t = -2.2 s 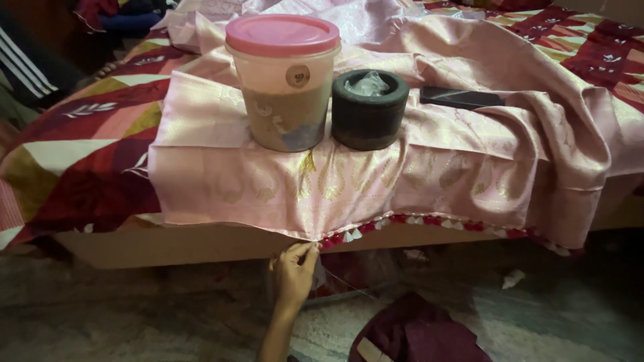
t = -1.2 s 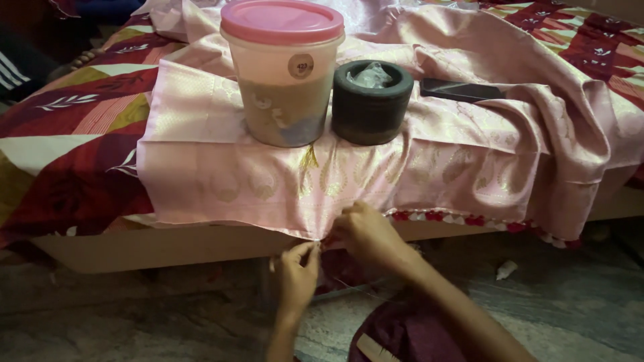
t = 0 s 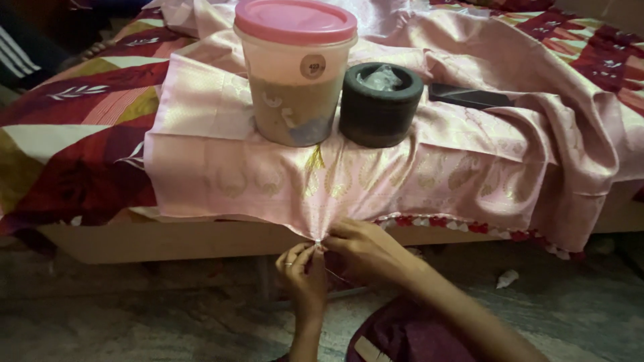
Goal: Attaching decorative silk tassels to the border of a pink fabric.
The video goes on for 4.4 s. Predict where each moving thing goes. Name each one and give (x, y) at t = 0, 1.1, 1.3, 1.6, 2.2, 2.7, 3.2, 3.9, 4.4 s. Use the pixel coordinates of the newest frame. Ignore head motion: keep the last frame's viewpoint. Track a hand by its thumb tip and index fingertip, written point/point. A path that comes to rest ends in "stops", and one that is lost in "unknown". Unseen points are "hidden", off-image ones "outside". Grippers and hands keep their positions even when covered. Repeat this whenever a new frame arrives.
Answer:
left hand: (318, 251)/(317, 249) (316, 251)/(312, 246) (313, 252)/(308, 247) (314, 252)/(315, 249) (322, 244)/(316, 242) (319, 244)/(317, 248) (318, 251)/(319, 237) (319, 243)/(315, 238) (312, 235)/(314, 235)
right hand: (335, 259)/(321, 244) (312, 245)/(305, 238) (300, 241)/(301, 238) (328, 245)/(324, 244) (331, 253)/(327, 246) (329, 237)/(325, 240) (326, 240)/(322, 242) (330, 245)/(329, 236) (330, 244)/(328, 239)

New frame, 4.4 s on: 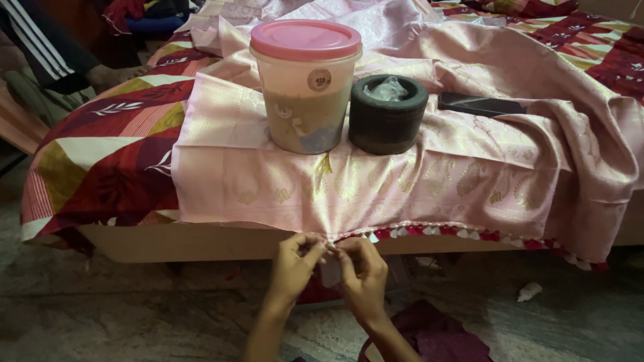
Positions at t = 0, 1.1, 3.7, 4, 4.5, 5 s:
large metal scissors: hidden hidden hidden (394, 312) (397, 310) (428, 283)
left hand: (323, 242)/(325, 242) (331, 246)/(326, 239) (312, 251)/(320, 251) (315, 254)/(321, 254) (318, 251)/(318, 250) (331, 244)/(337, 248)
right hand: (340, 251)/(337, 246) (344, 240)/(341, 233) unknown

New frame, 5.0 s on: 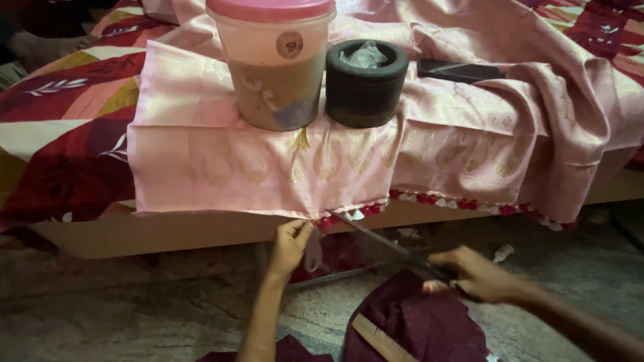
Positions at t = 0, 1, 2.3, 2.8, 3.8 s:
large metal scissors: (408, 254) (383, 234) hidden hidden hidden
white silk thread bundle: (313, 249) (310, 253) (312, 258) (367, 320) (395, 327)
left hand: (311, 223)/(318, 226) (310, 238)/(320, 240) (303, 238)/(314, 238) (280, 249)/(284, 244) (303, 229)/(305, 228)
right hand: (426, 289)/(438, 285) (404, 268)/(406, 238) unknown

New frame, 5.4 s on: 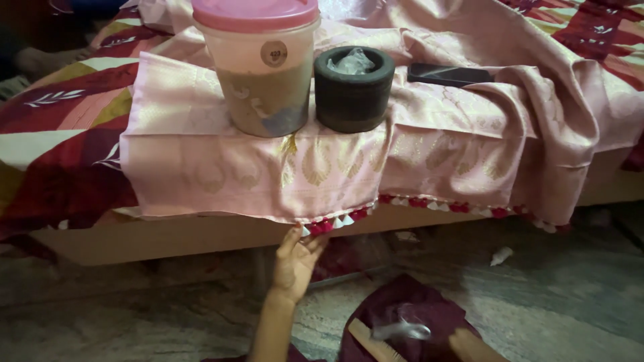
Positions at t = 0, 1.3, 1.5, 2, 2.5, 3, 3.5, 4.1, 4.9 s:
pink silk fabric: (384, 149) (392, 153) (393, 153) (395, 151) stops
white silk thread bundle: (401, 331) (295, 262) (295, 262) (284, 261) (285, 267) (286, 272) (285, 254) (285, 262) (289, 246)
thin metal crochet hook: hidden (308, 231) (308, 231) (301, 222) hidden hidden hidden (313, 204) (317, 170)
left hand: (297, 229)/(305, 222) (298, 231)/(299, 237) (297, 231)/(298, 238) (298, 231)/(298, 232) (307, 235)/(305, 214) (316, 220)/(322, 212) (313, 223)/(324, 213) (310, 221)/(317, 218) (296, 216)/(313, 209)

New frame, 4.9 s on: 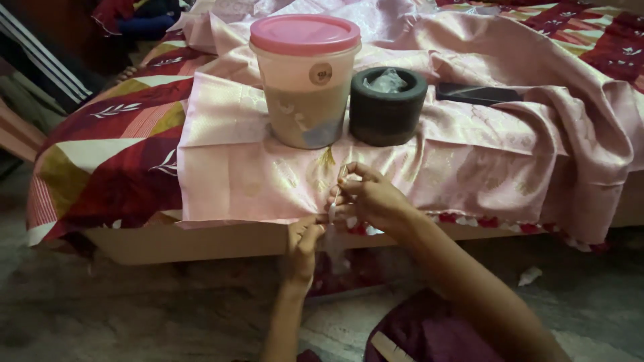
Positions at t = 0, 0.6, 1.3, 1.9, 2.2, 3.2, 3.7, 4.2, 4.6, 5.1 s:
beige comb: (390, 350) (390, 350) (390, 350) (390, 350) (390, 350) (370, 230) (396, 264) (390, 276) (371, 344) (371, 344)
white silk thread bundle: (336, 241) (322, 199) (333, 267) (326, 271) (320, 261) (327, 263) (328, 256) (327, 254) (330, 260) (328, 264)
thin metal crochet hook: (339, 183) (330, 142) hidden hidden hidden hidden hidden hidden hidden hidden
left hand: (318, 226)/(335, 221) (314, 230)/(327, 226) (325, 238)/(316, 238) (314, 245)/(308, 240) (317, 234)/(321, 242) (321, 231)/(326, 236) (327, 231)/(330, 246) (327, 232)/(334, 242) (330, 248)/(335, 248) (325, 246)/(333, 248)
right hand: (342, 179)/(344, 174) (334, 129)/(336, 129) (335, 324)/(336, 322) (319, 242)/(319, 255) (322, 243)/(314, 249) (374, 252)/(360, 235) (384, 257)/(373, 248) (386, 280)/(377, 270) (337, 249)/(332, 248) (329, 255)/(319, 260)

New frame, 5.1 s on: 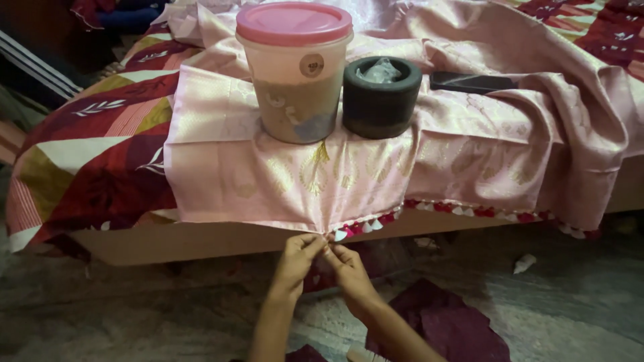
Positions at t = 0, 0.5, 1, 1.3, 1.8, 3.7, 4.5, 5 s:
gold thread strand: hidden hidden hidden (327, 147) (335, 178) hidden hidden (325, 232)
right hand: (325, 248)/(315, 253) (341, 167)/(340, 160) (339, 182)/(340, 182) (338, 164)/(329, 155) (336, 186)/(337, 182) (540, 333)/(531, 336) (391, 279)/(386, 279) (333, 234)/(328, 227)

